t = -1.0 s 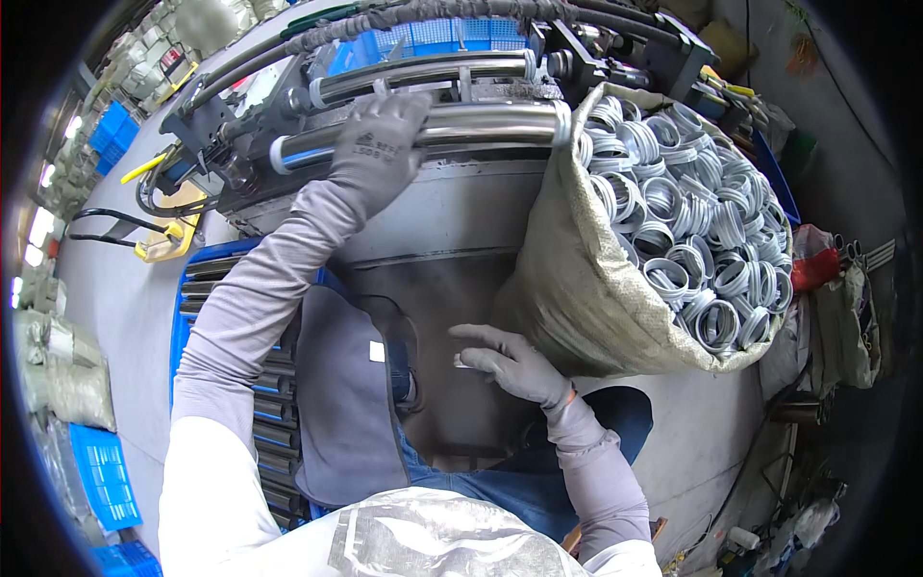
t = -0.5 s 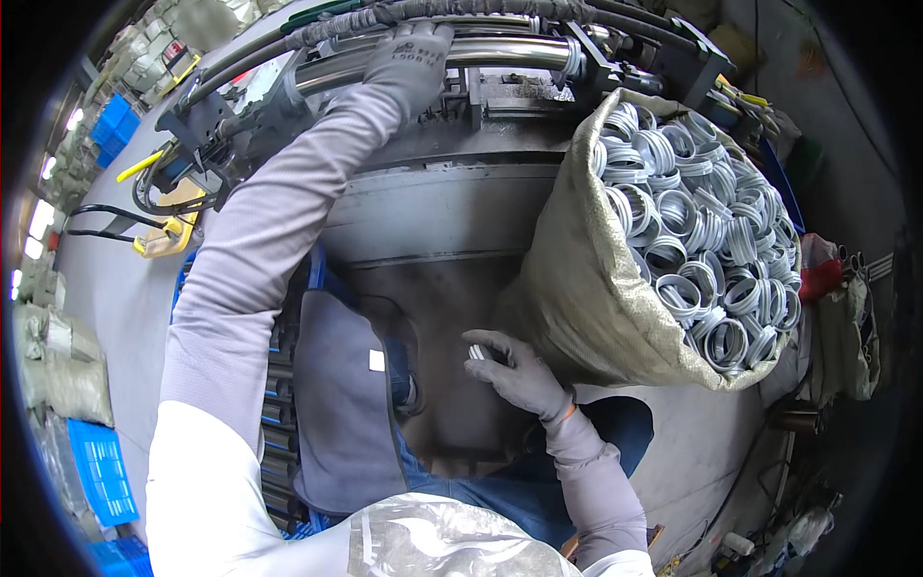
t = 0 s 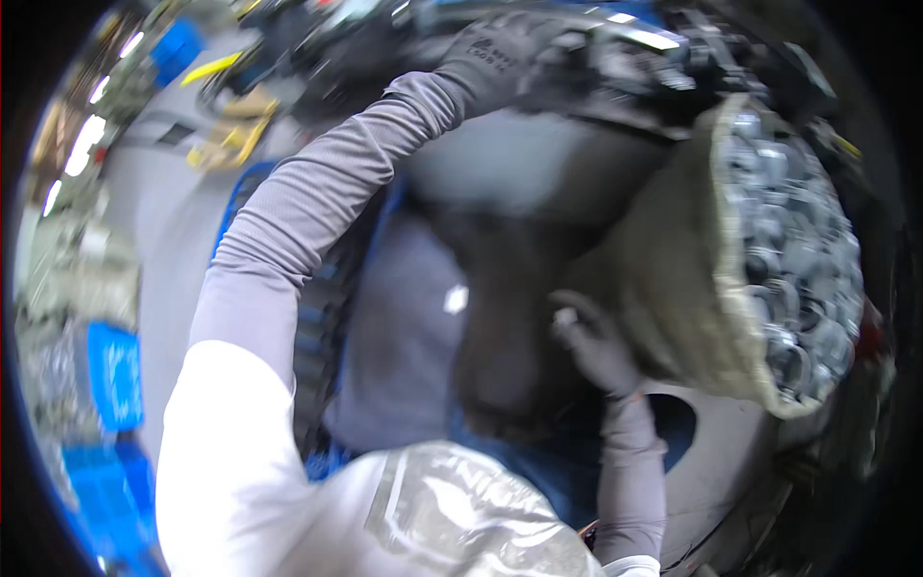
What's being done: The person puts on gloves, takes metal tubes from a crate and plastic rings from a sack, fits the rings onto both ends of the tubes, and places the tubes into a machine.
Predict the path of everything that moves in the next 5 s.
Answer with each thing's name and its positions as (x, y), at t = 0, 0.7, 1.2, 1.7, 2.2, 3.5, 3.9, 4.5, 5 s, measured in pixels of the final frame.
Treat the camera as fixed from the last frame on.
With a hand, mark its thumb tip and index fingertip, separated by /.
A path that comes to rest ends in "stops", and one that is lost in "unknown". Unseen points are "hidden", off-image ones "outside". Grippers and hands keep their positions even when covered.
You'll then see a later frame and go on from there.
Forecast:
shiny steel tube: hidden (286, 337) (402, 342) (416, 334) (430, 324) (460, 338) stops
grey-white plastic ring: (565, 320) (560, 320) (536, 347) (538, 351) hidden (308, 355) (312, 347) stops
grey-white plastic ring: hidden hidden hidden hidden hidden (607, 336) (624, 305) (614, 337) (599, 340)
left hand: (523, 68)/(545, 27) (302, 335)/(306, 316) (464, 350)/(461, 319) (489, 351)/(486, 315) (496, 370)/(509, 328) (464, 347)/(480, 299) (469, 354)/(486, 305) stops
right hand: (562, 326)/(559, 300) (581, 305)/(577, 283) (557, 307)/(537, 292) (554, 311)/(539, 288) (558, 311)/(555, 297) (602, 338)/(619, 284) (617, 320)/(641, 289) (573, 342)/(605, 300) (622, 324)/(595, 290)

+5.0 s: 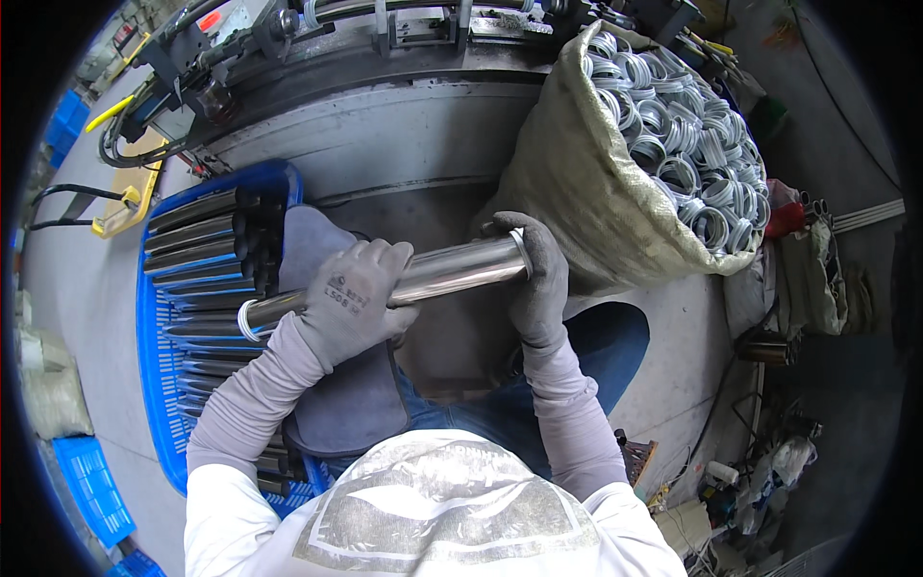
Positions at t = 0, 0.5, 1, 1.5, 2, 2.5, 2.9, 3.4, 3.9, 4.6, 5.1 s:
shiny steel tube: (387, 283) (384, 280) (370, 194) outside outside outside stops
shiny steel tube: hidden hidden hidden hidden hidden (226, 337) (216, 314) (355, 294) (349, 292) (364, 131) (381, 268)
grey-white plastic ring: (247, 320) (248, 321) (206, 233) (290, 2) (297, 22) hidden hidden hidden (317, 12) stops
grey-white plastic ring: (521, 254) (509, 249) (530, 181) outside outside outside stops
grey-white plastic ring: hidden hidden hidden (724, 188) (624, 223) (524, 263) (490, 256) (489, 271) (465, 272) (345, 294) (247, 314)
grey-white plastic ring: hidden hidden hidden hidden hidden hidden hidden hidden hidden (722, 170) (616, 224)
left hand: (402, 312)/(405, 254) (408, 306)/(402, 258) (361, 223)/(372, 162) outside (428, 27)/outside (230, 336)/(229, 307) (230, 312)/(221, 292) (412, 306)/(410, 276) (417, 302)/(414, 273) (344, 203)/(331, 161) (386, 293)/(386, 244)
right hand: (538, 233)/(503, 216) (517, 229)/(502, 213) (683, 180)/(690, 177) (722, 171)/(734, 165) (618, 235)/(648, 156) (514, 252)/(511, 229) (511, 223)/(467, 228) (488, 247)/(469, 243) (478, 247)/(460, 245) (705, 151)/(751, 142) (610, 237)/(612, 187)

